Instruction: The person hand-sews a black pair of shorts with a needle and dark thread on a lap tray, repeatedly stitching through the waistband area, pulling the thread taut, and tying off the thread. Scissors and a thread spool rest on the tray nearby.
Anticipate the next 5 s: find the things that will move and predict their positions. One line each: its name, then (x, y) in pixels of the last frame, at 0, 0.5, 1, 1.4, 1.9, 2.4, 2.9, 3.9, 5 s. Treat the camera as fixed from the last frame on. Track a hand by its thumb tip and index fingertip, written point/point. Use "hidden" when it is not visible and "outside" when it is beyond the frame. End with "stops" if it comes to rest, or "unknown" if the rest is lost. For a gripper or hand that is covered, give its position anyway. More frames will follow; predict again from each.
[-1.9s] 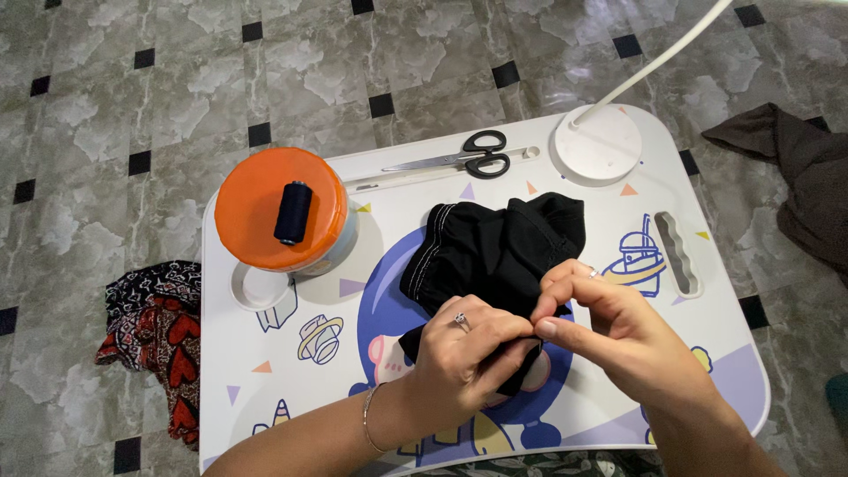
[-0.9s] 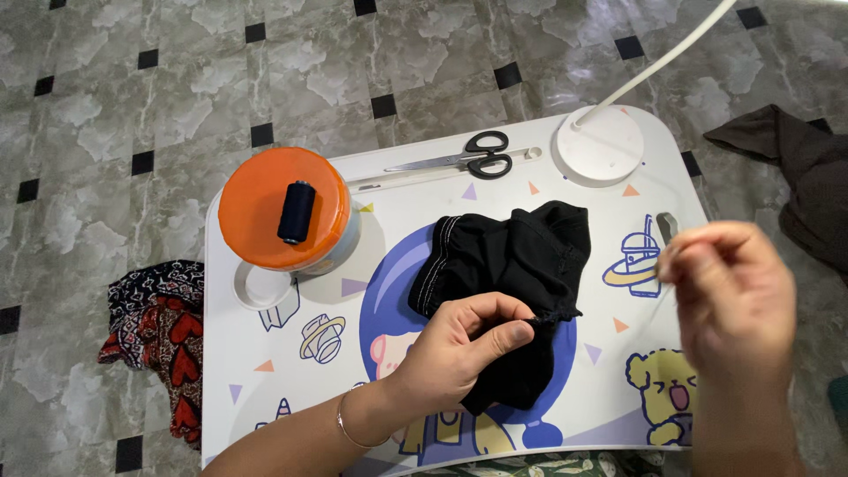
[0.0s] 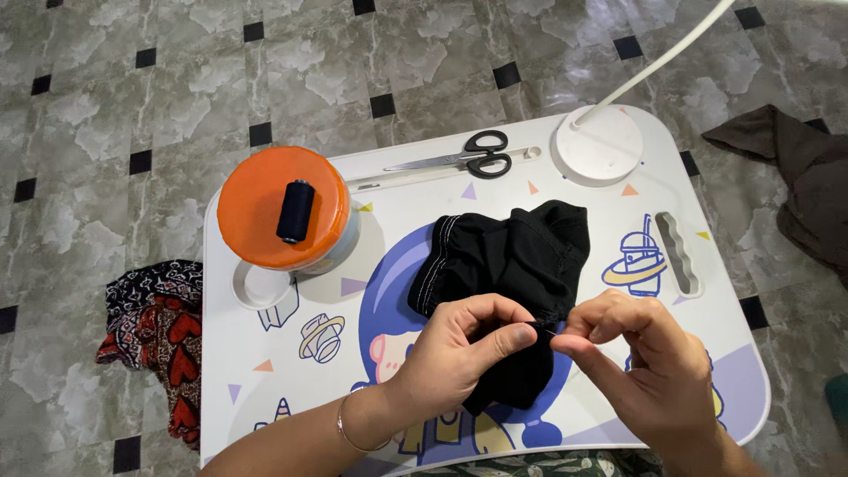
sewing needle with dark thread: (551, 334) (566, 333) (665, 299) (617, 308) (572, 317) (562, 328) (587, 352) (530, 380) (462, 411)
left hand: (527, 334)/(535, 333) (536, 343)/(538, 337) (522, 323)/(526, 320) (517, 315)/(521, 315) (515, 324)/(523, 318) (523, 335)/(531, 329) (529, 338)/(532, 329) (537, 351)/(544, 338) (549, 323)/(539, 315)
right hand: (561, 347)/(598, 333) (578, 351)/(590, 322) (767, 323)/(747, 326) (811, 278)/(796, 266) (556, 332)/(554, 302) (575, 333)/(568, 327) (602, 369)/(592, 356) (537, 398)/(531, 391) (478, 422)/(468, 413)

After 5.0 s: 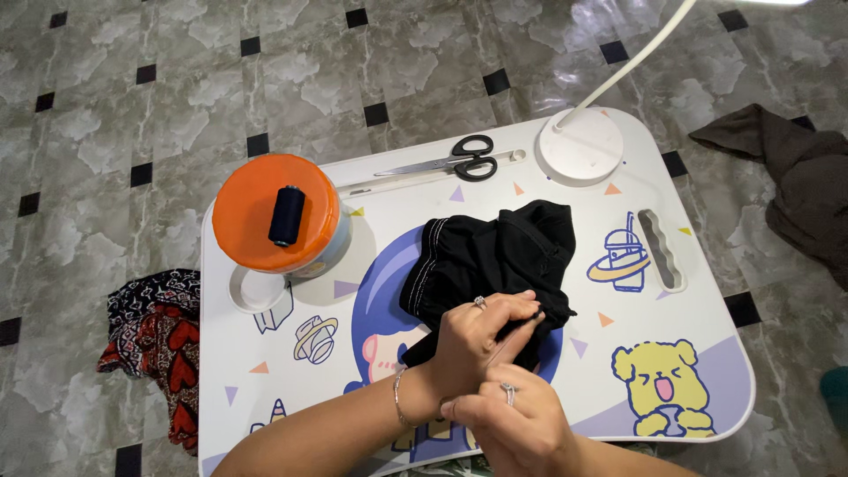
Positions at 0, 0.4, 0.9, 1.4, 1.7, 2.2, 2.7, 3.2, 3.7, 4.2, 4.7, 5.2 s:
sewing needle with dark thread: (450, 405) (468, 396) (654, 293) (593, 344) (560, 364) (555, 331) (540, 344) (530, 348) (543, 354) (557, 361) (572, 369) (563, 357)
left hand: (537, 318)/(527, 311) (535, 315)/(528, 308) (527, 354)/(522, 338) (518, 351)/(512, 335) (514, 351)/(509, 332) (514, 343)/(517, 322) (515, 341)/(512, 303) (517, 343)/(504, 291) (516, 339)/(502, 302) (525, 346)/(525, 328) (537, 324)/(542, 322) (534, 321)/(538, 306)
right hand: (467, 417)/(456, 407) (478, 405)/(470, 397) (680, 291)/(659, 292) (568, 345)/(554, 298) (547, 339)/(536, 326) (548, 323)/(540, 308) (540, 357)/(538, 336) (531, 358)/(532, 351) (546, 348)/(539, 313) (549, 336)/(544, 326) (558, 334)/(555, 318) (559, 328)/(554, 321)

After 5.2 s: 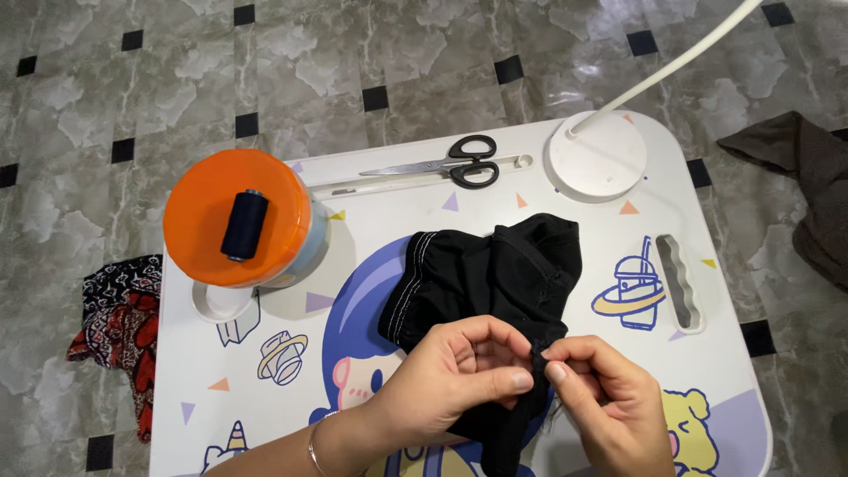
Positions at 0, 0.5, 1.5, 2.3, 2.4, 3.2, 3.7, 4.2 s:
black shorts: (488, 298) (490, 286) (505, 299) (493, 303) (493, 305) (486, 311) stops
sewing needle with dark thread: (554, 404) (550, 364) (576, 347) (579, 356) (567, 360) (528, 357) (520, 363) (521, 360)
left hand: (523, 376)/(529, 356) (518, 372)/(505, 338) (500, 343)/(503, 331) (502, 351)/(498, 337) (499, 350)/(497, 342) (509, 367)/(507, 354) (515, 375)/(501, 369) (510, 372)/(505, 360)
right hand: (553, 370)/(548, 362) (560, 367)/(555, 366) (593, 344)/(579, 344) (593, 368)/(589, 354) (582, 374)/(579, 363) (544, 376)/(542, 355) (529, 380)/(537, 366) (549, 370)/(553, 353)

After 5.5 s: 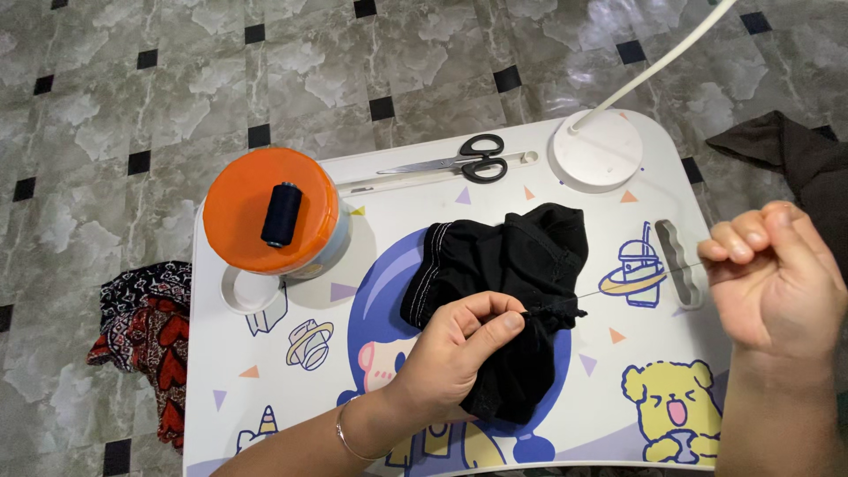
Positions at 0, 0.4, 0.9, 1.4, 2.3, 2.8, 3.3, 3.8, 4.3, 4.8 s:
sewing needle with dark thread: (755, 236) (819, 238) (570, 346) (572, 345) (582, 349) (597, 352) (569, 333) (546, 317) (548, 344) (499, 374)
left hand: (519, 320)/(529, 323) (514, 317)/(525, 321) (515, 320)/(526, 323) (518, 327)/(528, 328) (522, 332)/(533, 331) (515, 319)/(524, 316) (499, 299)/(507, 303) (514, 323)/(517, 318) (520, 340)/(516, 321) (519, 320)/(523, 302)
right hand: (777, 217)/(771, 240) (822, 231)/(821, 248) (570, 366)/(570, 333) (575, 366)/(589, 334) (586, 367)/(625, 340) (616, 384)/(639, 382) unknown

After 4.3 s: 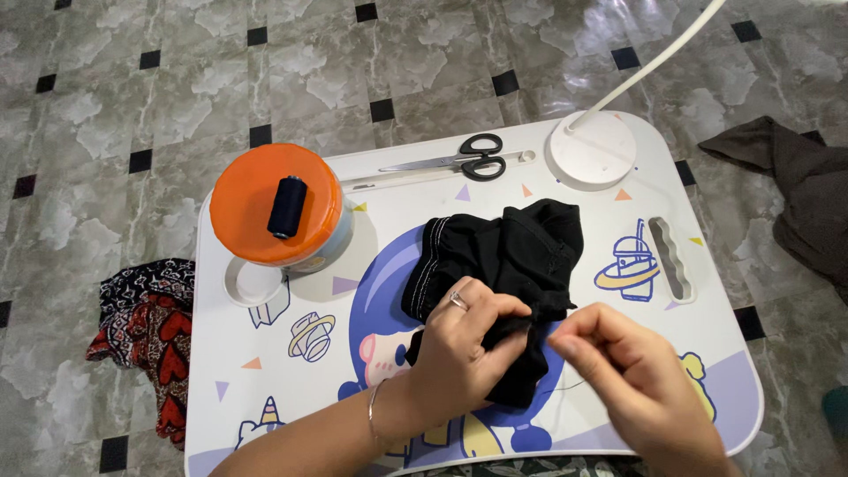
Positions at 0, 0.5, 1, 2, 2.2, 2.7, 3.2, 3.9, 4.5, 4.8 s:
sewing needle with dark thread: (550, 339) (502, 368) (552, 349) (599, 306) (599, 311) (551, 328) (543, 336) (546, 328) (620, 253) (721, 239)
left hand: (523, 334)/(520, 314) (522, 315)/(527, 297) (533, 318)/(526, 299) (530, 322)/(531, 316) (530, 323)/(532, 317) (538, 335)/(535, 328) (537, 343)/(524, 332) (540, 352)/(535, 337) (538, 333)/(542, 329) (534, 328)/(542, 326)
right hand: (561, 350)/(557, 348) (496, 380)/(498, 380) (564, 365)/(557, 360) (601, 313)/(597, 292) (608, 325)/(606, 313) (569, 340)/(570, 323) (557, 354)/(560, 332) (587, 321)/(575, 305) (650, 246)/(640, 248) (741, 239)/(735, 248)

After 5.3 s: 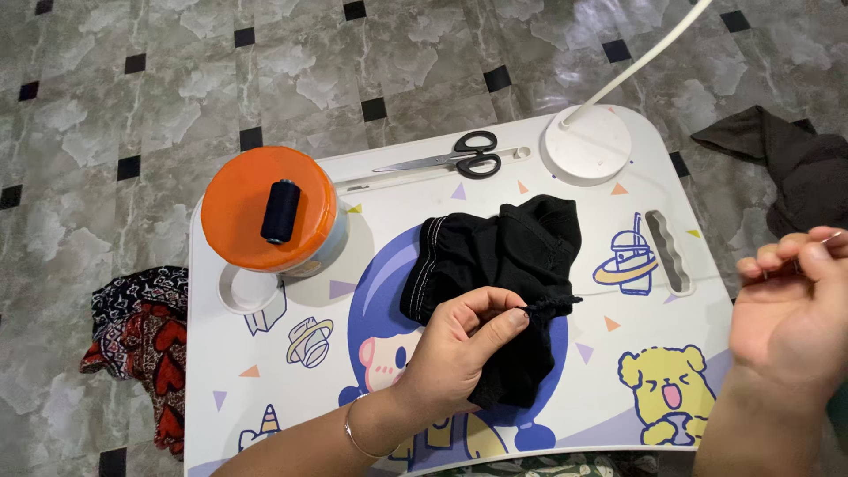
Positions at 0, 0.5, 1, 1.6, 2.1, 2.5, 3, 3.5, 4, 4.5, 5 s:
sewing needle with dark thread: (824, 240) (553, 347) (551, 348) (558, 345) (557, 346) (599, 341) (631, 357) (709, 347) (549, 330) (552, 380) (475, 460)
left hand: (522, 318)/(531, 319) (521, 315)/(530, 315) (524, 322)/(532, 321) (527, 326)/(533, 321) (527, 328)/(533, 325) (532, 333)/(532, 330) (523, 326)/(522, 322) (506, 307)/(506, 304) (515, 320)/(515, 313) (521, 334)/(518, 322) (522, 319)/(518, 305)
right hand: (800, 252)/(808, 250) (575, 373)/(551, 336) (571, 361)/(553, 337) (567, 363)/(560, 341) (565, 364)/(559, 336) (611, 361)/(617, 330) (712, 386)/(716, 396) (718, 348)/(702, 339) (544, 348)/(544, 323) (572, 387)/(566, 379) outside/(482, 463)

